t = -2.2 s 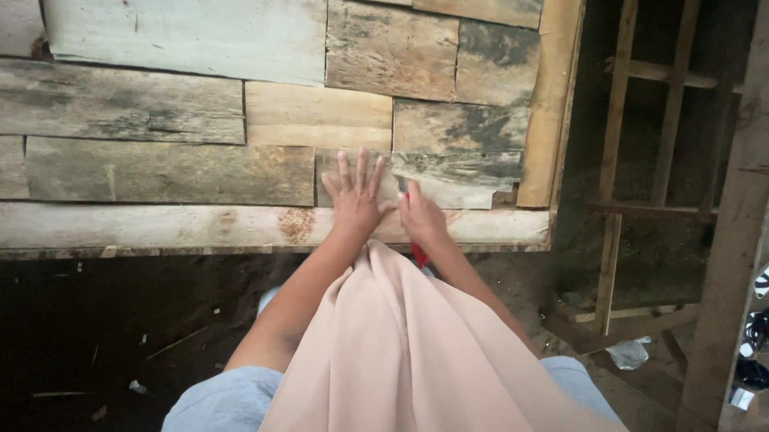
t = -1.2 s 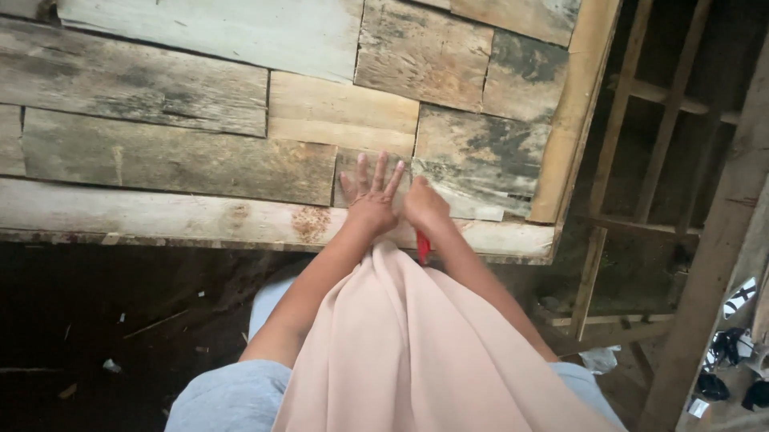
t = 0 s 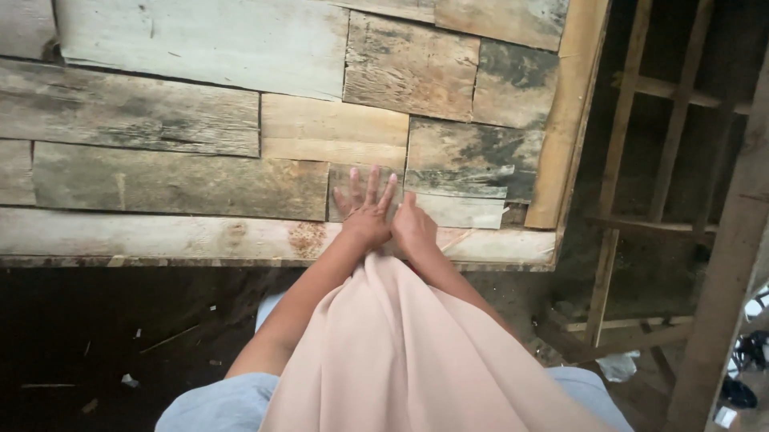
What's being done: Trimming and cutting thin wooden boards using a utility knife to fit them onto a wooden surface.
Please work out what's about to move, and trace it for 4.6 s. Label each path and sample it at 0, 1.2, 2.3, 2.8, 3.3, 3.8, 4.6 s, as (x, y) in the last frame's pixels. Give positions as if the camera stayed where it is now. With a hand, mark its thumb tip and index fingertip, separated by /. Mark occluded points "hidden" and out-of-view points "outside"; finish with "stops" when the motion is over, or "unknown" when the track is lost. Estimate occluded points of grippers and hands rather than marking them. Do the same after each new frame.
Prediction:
left hand: (398, 216)/(391, 180) (399, 218)/(395, 173) (406, 210)/(379, 165) (406, 208)/(378, 164) (402, 210)/(376, 164) stops
right hand: (402, 208)/(405, 206) (434, 206)/(440, 205) (421, 194)/(420, 194) (428, 195)/(428, 196) (445, 199)/(444, 201) (465, 202)/(463, 202) (502, 210)/(505, 206)

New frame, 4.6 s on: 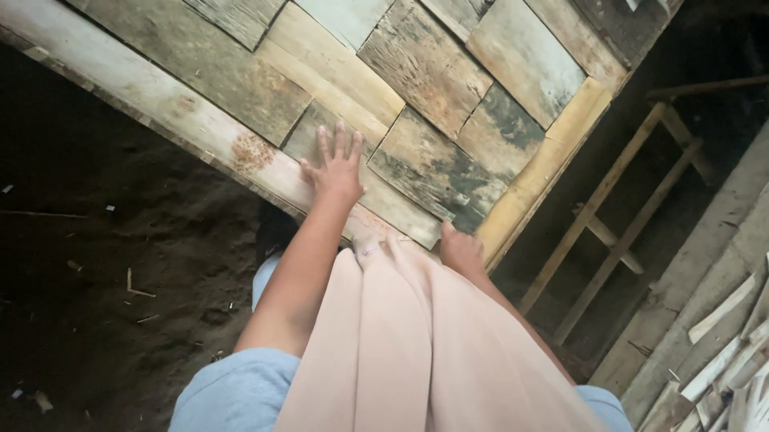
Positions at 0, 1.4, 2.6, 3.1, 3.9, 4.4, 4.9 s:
red utility knife: hidden (431, 221) (474, 203) (441, 231) (428, 252) (419, 253) (401, 258)
thin wood sliver: hidden (391, 186) (466, 100) (490, 99) stops
left hand: (363, 189)/(357, 135) (363, 188)/(360, 134) (364, 193)/(363, 141) (369, 193)/(374, 152) (367, 193)/(378, 156) (367, 193)/(377, 157) (365, 192)/(374, 152)
right hand: (445, 244)/(449, 242) (412, 211)/(417, 197) (465, 167)/(480, 171) (423, 238)/(437, 221) (399, 250)/(399, 238) (396, 255)/(391, 243) (353, 256)/(352, 253)

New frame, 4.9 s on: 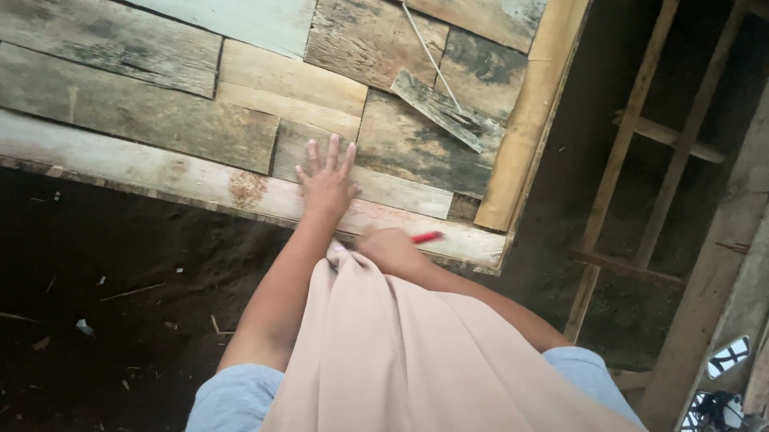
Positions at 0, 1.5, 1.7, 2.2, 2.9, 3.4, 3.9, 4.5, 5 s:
red utility knife: (415, 240) hidden hidden hidden (450, 121) (444, 166) (458, 108) (455, 191) (441, 256)
tan board with black stains: (423, 146) (423, 146) (423, 146) (423, 146) (423, 146) (451, 162) (440, 155) stops
dark-streaked wood strip: (445, 112) (445, 112) (445, 112) (445, 112) (428, 110) (379, 188) (392, 216) (423, 166) (392, 263)
thin wood sliver: (431, 58) (431, 58) (431, 58) (431, 58) (431, 58) (431, 58) (447, 88) (465, 125) (395, 233)
left hand: (357, 189)/(352, 148) (355, 191)/(353, 147) (352, 188)/(354, 147) (360, 183)/(360, 144) (363, 186)/(355, 146) (374, 180)/(371, 166) (394, 221)/(398, 196) (403, 191)/(403, 161) (354, 177)/(365, 165)
right hand: (367, 253)/(367, 251) (381, 169)/(387, 170) (415, 166)/(420, 155) (433, 134)/(459, 95) (439, 132)/(448, 125) (410, 149)/(413, 130) (451, 105)/(459, 108) (430, 184)/(440, 192) (424, 259)/(427, 257)

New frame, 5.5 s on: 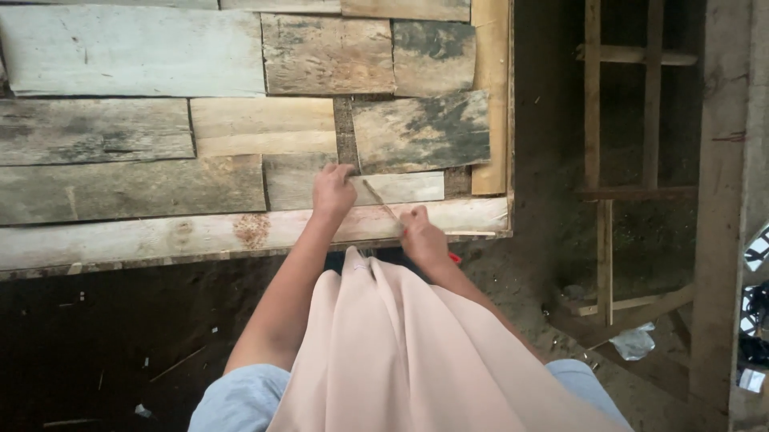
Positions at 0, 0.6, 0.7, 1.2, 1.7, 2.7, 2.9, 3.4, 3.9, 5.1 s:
red utility knife: (437, 247) (455, 220) (470, 193) (487, 170) (485, 183) (474, 182) (474, 182) (473, 181) (470, 165) (455, 192)
tan board with black stains: (422, 132) (422, 132) (422, 132) (418, 141) (417, 137) (402, 139) (401, 140) (399, 140) (398, 138) (390, 140)
left hand: (346, 181)/(353, 169) (346, 178)/(343, 163) (343, 177)/(339, 159) (342, 174)/(343, 155) (337, 172)/(342, 152) (337, 170)/(333, 153) (343, 172)/(333, 152) (343, 171)/(332, 149) (339, 170)/(329, 152) (363, 185)/(344, 147)
right hand: (406, 236)/(404, 224) (440, 213)/(445, 210) (457, 186)/(469, 184) (472, 168)/(488, 159) (475, 163)/(487, 159) (453, 171)/(468, 162) (453, 171)/(468, 159) (453, 173)/(467, 163) (456, 162)/(467, 152) (427, 179)/(420, 159)

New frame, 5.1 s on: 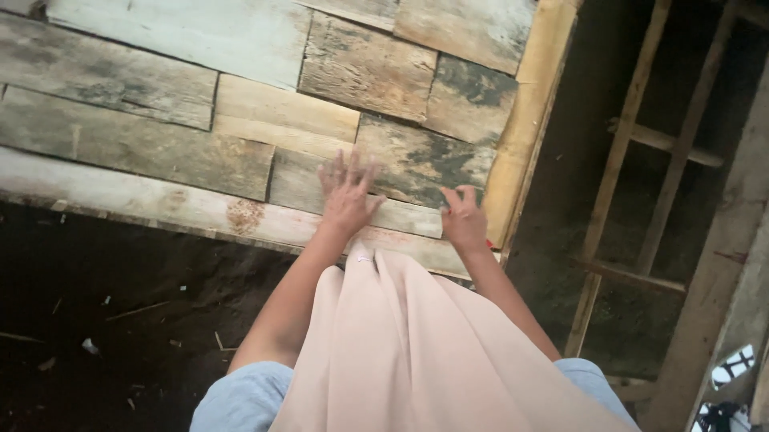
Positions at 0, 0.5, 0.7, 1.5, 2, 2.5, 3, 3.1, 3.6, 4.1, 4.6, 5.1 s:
red utility knife: (469, 230) (438, 223) (439, 219) (440, 221) (433, 219) (415, 221) (401, 114) (399, 91) outside outside outside (480, 114)
small pale wood rectangle: hidden hidden hidden hidden hidden hidden hidden hidden outside outside outside (434, 90)
left hand: (382, 201)/(374, 160) (354, 198)/(344, 167) (354, 199)/(349, 167) (343, 197)/(355, 175) (350, 177)/(356, 165) (356, 170)/(357, 162) (363, 105)/(361, 100) (368, 100)/(364, 95) outside outside outside (412, 73)/(414, 64)
right hand: (445, 211)/(442, 190) (411, 214)/(402, 185) (411, 214)/(402, 186) (407, 214)/(399, 190) (409, 207)/(397, 185) (394, 207)/(390, 184) (394, 113)/(396, 114) (392, 92)/(393, 92) outside outside outside (461, 89)/(467, 92)

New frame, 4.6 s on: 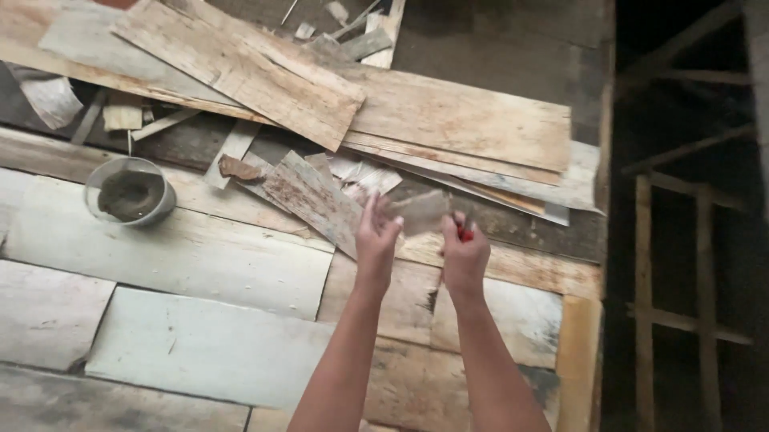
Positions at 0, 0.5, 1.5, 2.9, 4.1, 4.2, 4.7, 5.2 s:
red utility knife: (466, 235) outside outside outside outside outside outside outside
small pale wood rectangle: (419, 212) outside outside outside outside outside outside outside
left hand: (404, 222)/(377, 190) outside/(468, 410) outside outside outside outside outside outside
right hand: (446, 223)/(447, 221) outside outside outside outside outside outside outside

